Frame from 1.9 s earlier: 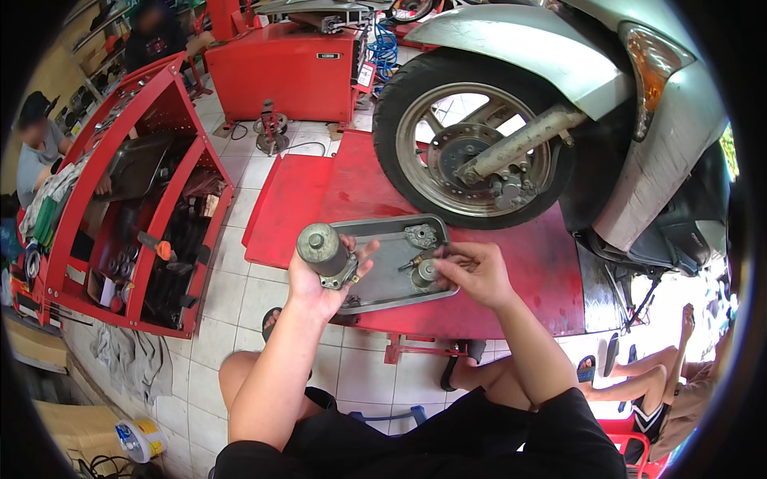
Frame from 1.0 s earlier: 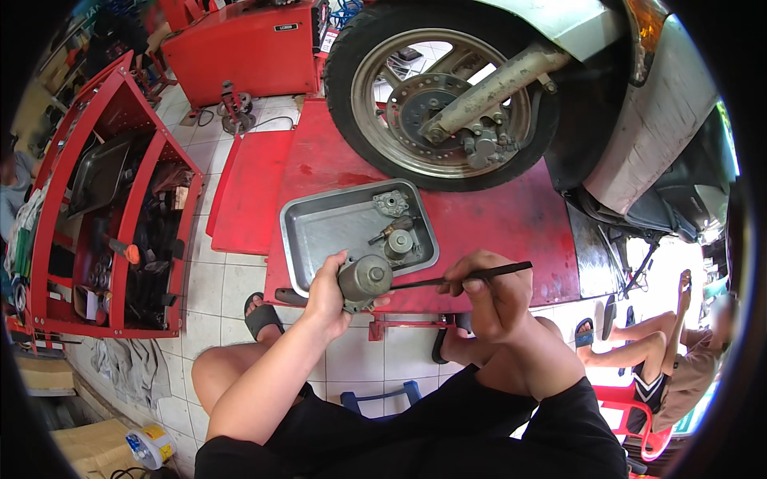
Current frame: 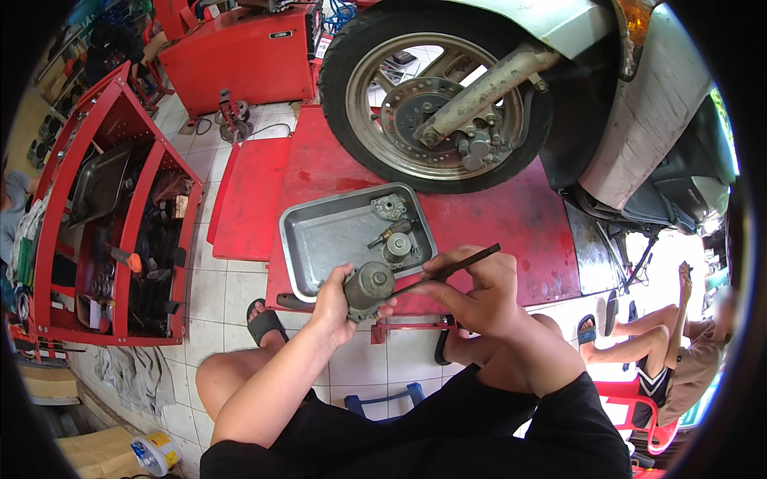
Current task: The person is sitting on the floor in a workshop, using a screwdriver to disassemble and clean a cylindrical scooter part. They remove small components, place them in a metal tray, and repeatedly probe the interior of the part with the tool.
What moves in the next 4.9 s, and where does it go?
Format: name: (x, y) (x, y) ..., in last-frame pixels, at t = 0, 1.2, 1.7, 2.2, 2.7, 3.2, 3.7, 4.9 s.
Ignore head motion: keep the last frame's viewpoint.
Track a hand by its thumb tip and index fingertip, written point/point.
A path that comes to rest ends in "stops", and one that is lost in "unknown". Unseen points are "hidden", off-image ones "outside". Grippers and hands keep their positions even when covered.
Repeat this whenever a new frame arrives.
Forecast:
grey cylindrical starter motor: (369, 287) (371, 290) (371, 291) (370, 291) (373, 293) (371, 294) (371, 289) (241, 211)
black T-handle wrench: (448, 269) (447, 271) (448, 271) (449, 271) (450, 282) (439, 287) (440, 282) (339, 270)
left hand: (347, 265)/(382, 276) (350, 267)/(384, 279) (349, 267)/(383, 279) (349, 267)/(383, 279) (351, 270)/(384, 282) (348, 270)/(378, 283) (351, 270)/(381, 281) (229, 206)/(253, 203)
right hand: (429, 287)/(428, 257) (422, 296)/(418, 268) (421, 288)/(419, 255) (426, 289)/(421, 256) (416, 301)/(413, 283) (409, 303)/(409, 299) (423, 295)/(415, 262) (346, 284)/(348, 278)

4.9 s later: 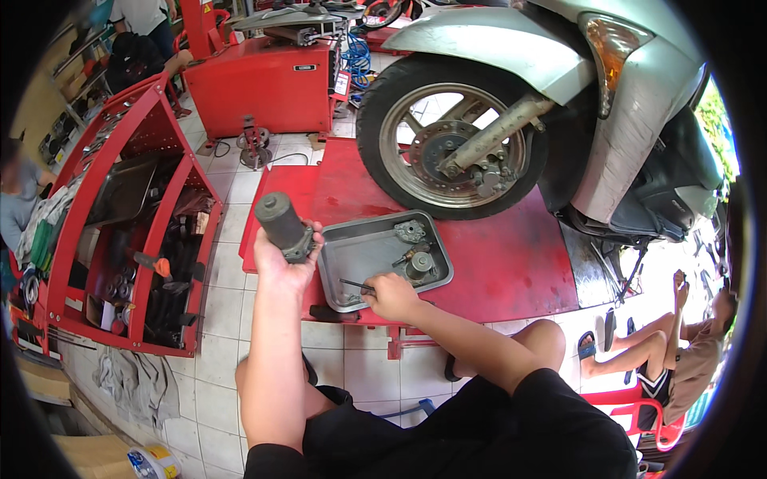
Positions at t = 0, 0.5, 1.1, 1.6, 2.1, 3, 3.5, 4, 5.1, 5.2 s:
grey cylindrical starter motor: (284, 225) (305, 230) (316, 233) (332, 246) (392, 306) (402, 304) (415, 307) (419, 305) (417, 305) (413, 304)
black T-handle wrench: (362, 286) (350, 283) (349, 285) (431, 259) (449, 261) (439, 266) (450, 275) (456, 272) (454, 276) (452, 277)
left hand: (271, 220)/(296, 218) (283, 219)/(313, 219) (298, 217)/(326, 224) (310, 224)/(346, 234) (355, 244)/(394, 281) (385, 266)/(386, 284) (400, 271)/(396, 282) (402, 267)/(396, 281) (398, 267)/(392, 287) (392, 265)/(390, 285)
right hand: (369, 299)/(370, 294) (355, 299)/(361, 291) (356, 294)/(363, 288) (404, 263)/(403, 263) (416, 278)/(409, 275) (405, 291)/(411, 286) (410, 292)/(415, 284) (412, 287)/(419, 283) stops

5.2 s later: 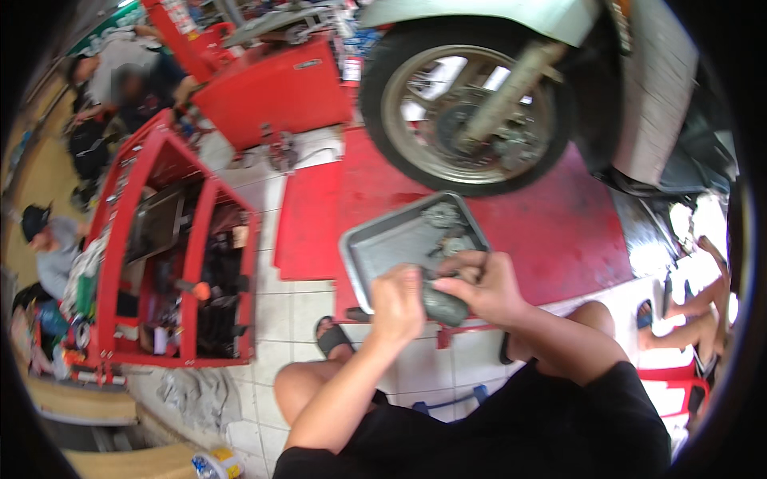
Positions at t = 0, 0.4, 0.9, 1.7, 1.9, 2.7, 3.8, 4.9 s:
black T-handle wrench: (482, 271) (476, 268) (470, 269) (459, 275) (458, 264) (451, 267) (456, 260) (458, 257)
left hand: (412, 266)/(418, 284) (404, 264)/(418, 279) (408, 269)/(418, 279) (416, 265)/(417, 286) (418, 265)/(418, 289) (395, 264)/(407, 287) (407, 258)/(417, 289) (408, 257)/(419, 291)

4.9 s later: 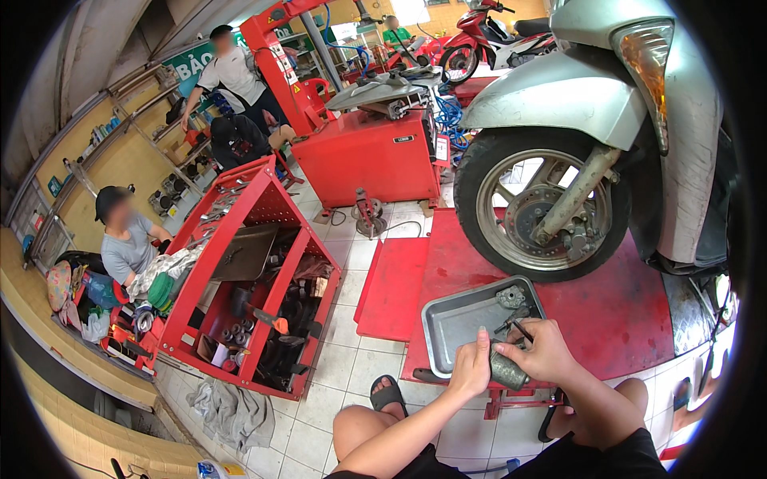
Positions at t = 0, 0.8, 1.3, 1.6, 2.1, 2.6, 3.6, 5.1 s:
grey cylindrical starter motor: (507, 369) (504, 369) (505, 369) (505, 370) (506, 369) (506, 369) (486, 364) (491, 362)
black T-handle wrench: (523, 332) (517, 336) (518, 336) (518, 336) (515, 340) (517, 339) (554, 320) (534, 316)
left hand: (482, 328)/(484, 359) (484, 329)/(484, 358) (483, 329)/(484, 358) (481, 329)/(483, 358) (483, 329)/(484, 359) (483, 329)/(484, 359) (459, 324)/(487, 343) (459, 327)/(490, 341)
right hand: (501, 352)/(513, 347) (499, 351)/(513, 348) (501, 354)/(513, 349) (500, 351)/(513, 346) (502, 353)/(516, 347) (501, 352)/(516, 347) (552, 322)/(539, 320) (527, 323)/(527, 305)

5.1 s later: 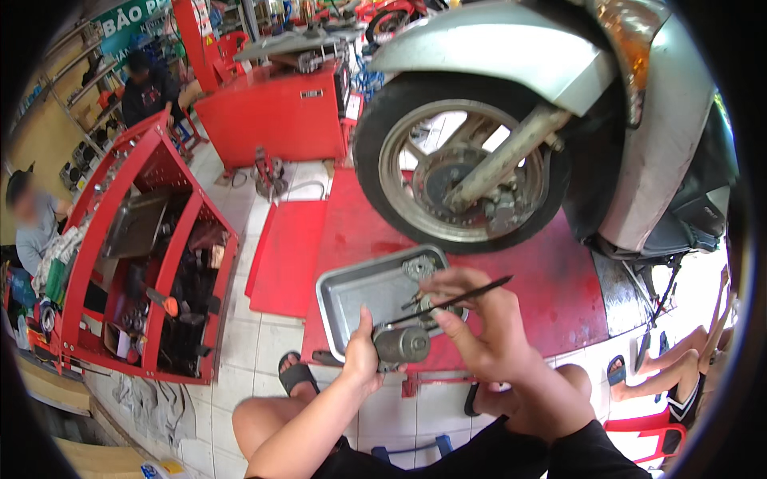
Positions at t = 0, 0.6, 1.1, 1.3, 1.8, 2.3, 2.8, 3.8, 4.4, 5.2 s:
grey cylindrical starter motor: (400, 345) (404, 348) (407, 350) (405, 352) (404, 352) (402, 352) (400, 352) (373, 340) (375, 338) (268, 278)
black T-handle wrench: (451, 302) (468, 311) (467, 305) (462, 317) (463, 318) (461, 309) (458, 312) (455, 313) (430, 325) (369, 318)
left hand: (359, 305)/(398, 319) (356, 305)/(402, 331) (360, 307)/(403, 330) (358, 306)/(401, 328) (356, 307)/(399, 330) (357, 307)/(400, 330) (358, 309)/(399, 333) (332, 292)/(369, 304) (330, 293)/(374, 320) (257, 277)/(275, 267)
right hand: (441, 310)/(441, 288) (449, 319)/(449, 294) (445, 320)/(446, 284) (443, 327)/(445, 289) (440, 323)/(444, 308) (435, 319)/(439, 299) (437, 321)/(432, 310) (424, 323)/(421, 311) (397, 333)/(397, 325) (373, 336)/(378, 327)

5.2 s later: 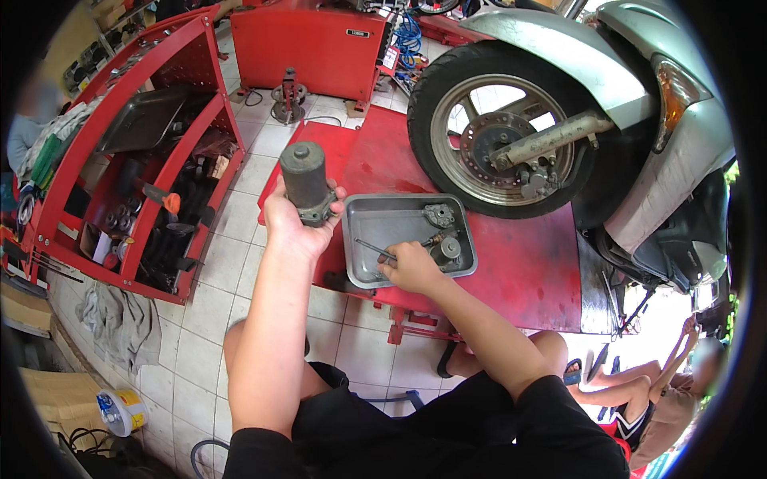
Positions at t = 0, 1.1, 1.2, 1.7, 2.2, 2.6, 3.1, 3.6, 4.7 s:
grey cylindrical starter motor: (307, 182) (378, 208) (397, 220) (410, 228) (417, 231) (414, 231) (407, 234) (408, 236) (424, 245)
black T-handle wrench: (381, 251) (450, 254) (455, 257) (456, 268) (454, 263) (452, 272) (452, 268) (441, 269) (443, 278)
left hand: (294, 179)/(320, 171) (338, 184)/(385, 192) (361, 195)/(404, 203) (366, 212)/(407, 212) (371, 220)/(405, 217) (370, 221)/(403, 218) (359, 216)/(394, 212) (360, 218)/(393, 222) (382, 222)/(407, 235)
right hand: (382, 269)/(387, 263) (426, 272)/(423, 265) (426, 280)/(424, 271) (430, 266)/(427, 259) (426, 262)/(421, 259) (425, 267)/(422, 263) (425, 269)/(418, 260) (418, 266)/(409, 264) (420, 270)/(416, 274)

